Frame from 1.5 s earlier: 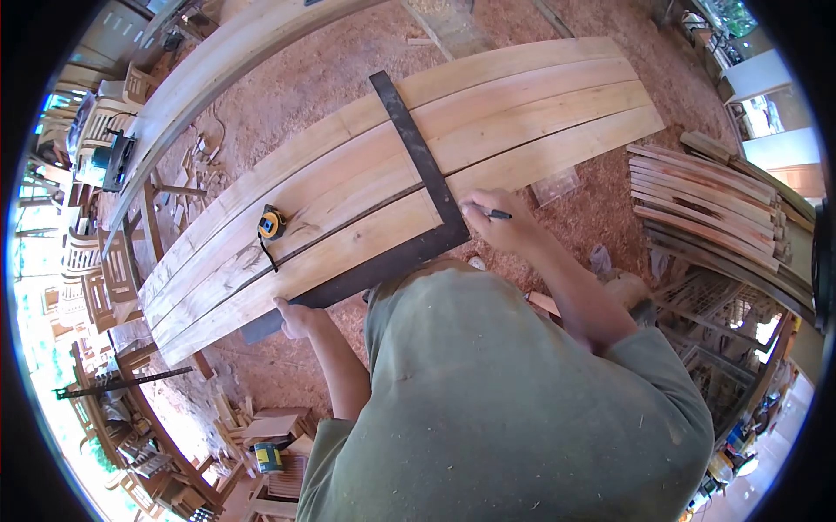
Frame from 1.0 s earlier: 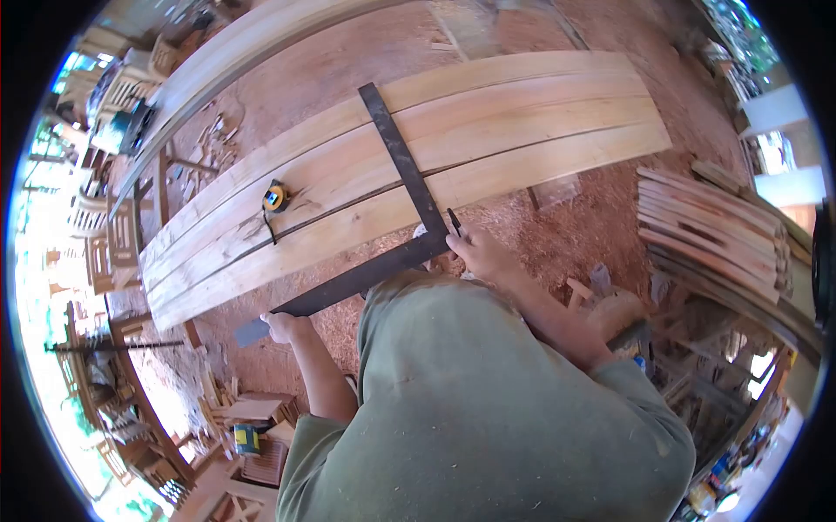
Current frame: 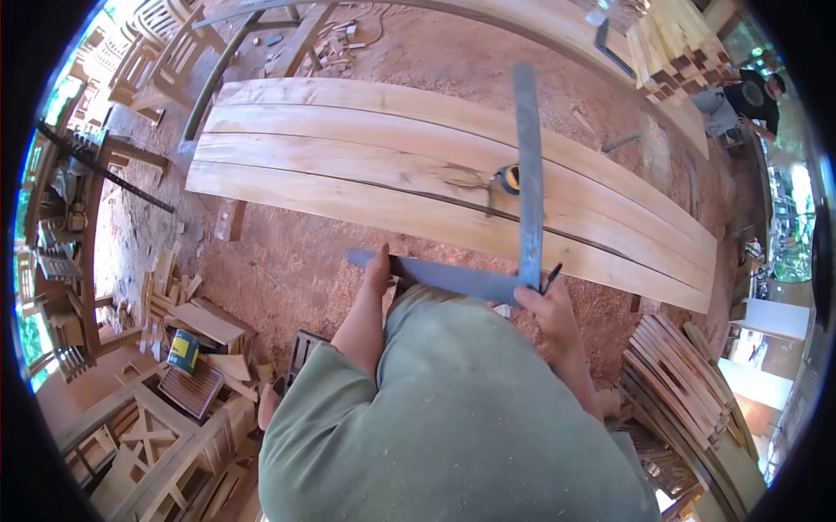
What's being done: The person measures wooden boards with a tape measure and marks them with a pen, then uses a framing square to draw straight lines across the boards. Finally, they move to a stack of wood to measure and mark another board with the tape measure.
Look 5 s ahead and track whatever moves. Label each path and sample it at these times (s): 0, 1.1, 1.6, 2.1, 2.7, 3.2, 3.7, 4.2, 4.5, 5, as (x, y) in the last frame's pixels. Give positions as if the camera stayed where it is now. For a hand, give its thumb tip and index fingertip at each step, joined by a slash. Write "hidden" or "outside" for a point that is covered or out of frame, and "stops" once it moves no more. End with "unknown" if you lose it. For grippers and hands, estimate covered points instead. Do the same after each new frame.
black metal framing square: (528, 283) (293, 256) (328, 256) (384, 256) (407, 258) (393, 267) (396, 264) (419, 267) stops
black pen: (551, 277) (587, 194) (582, 309) (611, 321) (640, 308) (632, 306) (635, 296) (638, 291) stops
left hand: (392, 250)/(388, 255) (363, 251)/(364, 237) (441, 280)/(445, 260) (464, 266)/(474, 272) (440, 244)/(455, 245) (428, 259)/(427, 252) (430, 255)/(425, 245) (438, 251)/(436, 238) (436, 252)/(436, 243) (432, 248)/(431, 235)
right hand: (520, 291)/(514, 275) (583, 201)/(592, 193) (566, 304)/(561, 308) (596, 304)/(596, 307) (623, 297)/(626, 292) (615, 306)/(616, 306) (620, 293)/(617, 298) (628, 285)/(621, 295) stops

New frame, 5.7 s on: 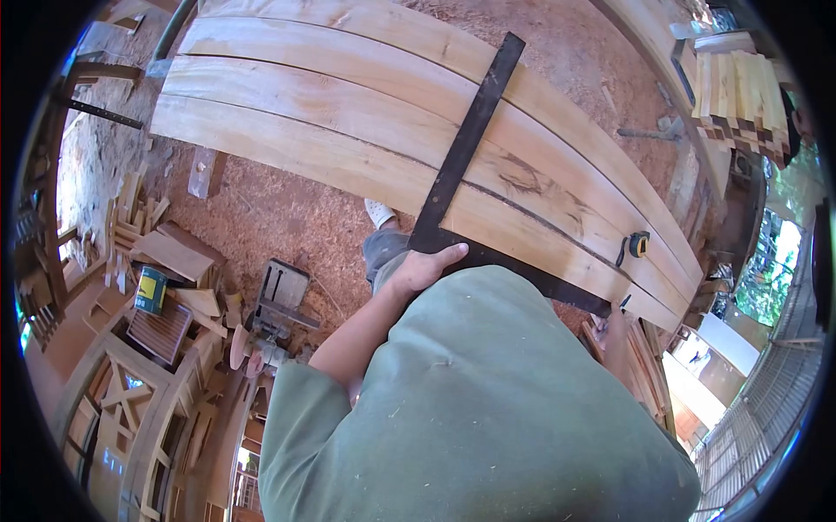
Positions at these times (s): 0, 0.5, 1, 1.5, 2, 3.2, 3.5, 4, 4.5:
black pen: (623, 303) (694, 277) (464, 176) (435, 153) (431, 134) (452, 116) (469, 85) (474, 170) (677, 315)
right hand: (617, 299)/(605, 308) (676, 252)/(661, 250) (450, 187)/(451, 189) (424, 175)/(432, 175) (425, 160)/(431, 158) (444, 137)/(448, 136) (462, 105)/(466, 104) (453, 182)/(451, 180) (667, 303)/(664, 306)

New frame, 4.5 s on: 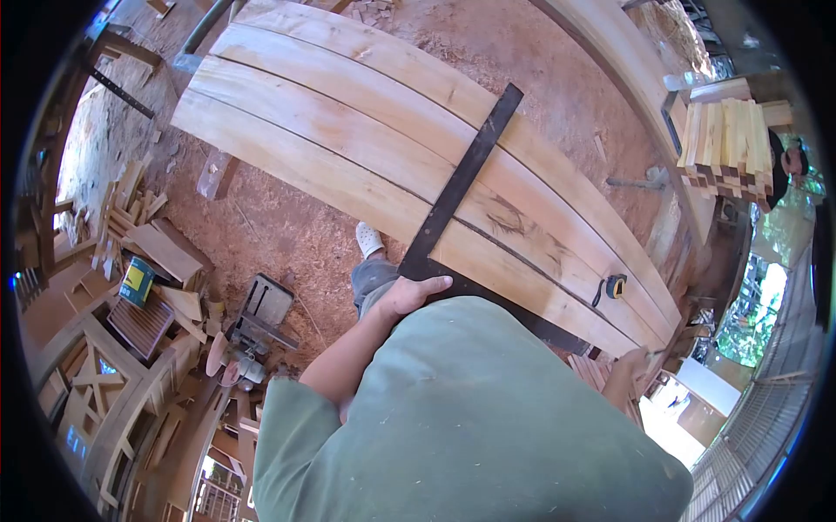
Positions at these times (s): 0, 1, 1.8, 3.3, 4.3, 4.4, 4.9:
black metal framing square: (414, 265) (389, 247) (360, 233) stops
black pen: (652, 354) hidden hidden (582, 338) (582, 332) stops
left hand: (448, 280)/(450, 263) (420, 259)/(422, 236) (382, 235)/(391, 218) (392, 236)/(387, 220) stops
right hand: (643, 343)/(639, 345) (584, 330)/(576, 317) (573, 330)/(564, 319) (567, 330)/(563, 327) stops

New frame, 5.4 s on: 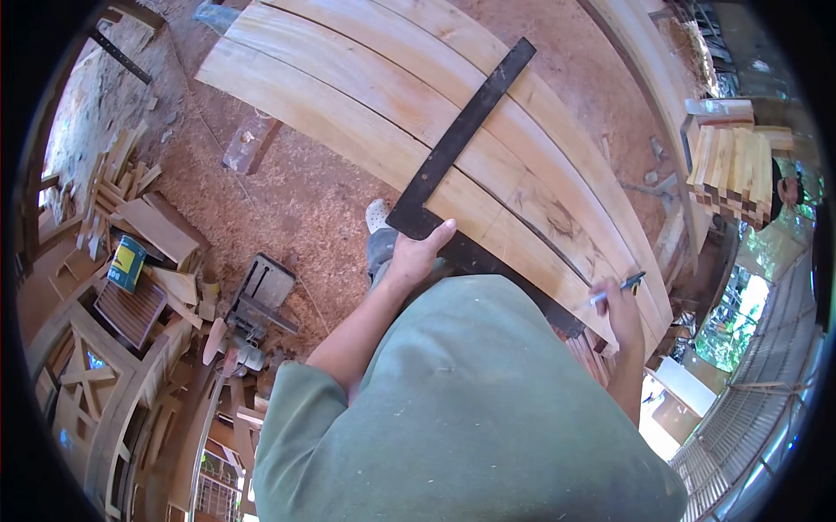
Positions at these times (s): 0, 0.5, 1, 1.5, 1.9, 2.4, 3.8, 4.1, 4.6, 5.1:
black metal framing square: (405, 217) (408, 214) (407, 215) (405, 216) (403, 215) (405, 215) (396, 221) (404, 220) (393, 209) (391, 205)
black pen: (618, 288) (460, 146) (434, 133) (448, 110) (456, 97) (472, 68) (595, 336) (599, 330) (596, 323) (596, 321)
left hand: (452, 223)/(443, 209) (451, 221)/(439, 205) (450, 223)/(438, 203) (450, 222)/(438, 206) (448, 222)/(439, 208) (449, 223)/(438, 207) (446, 223)/(440, 210) (449, 222)/(438, 211) (434, 211)/(422, 194) (429, 209)/(422, 192)
right hand: (608, 280)/(593, 296) (441, 162)/(437, 165) (416, 155)/(424, 158) (433, 132)/(440, 133) (444, 113)/(447, 118) (457, 91)/(459, 97) (581, 325)/(580, 320) stops

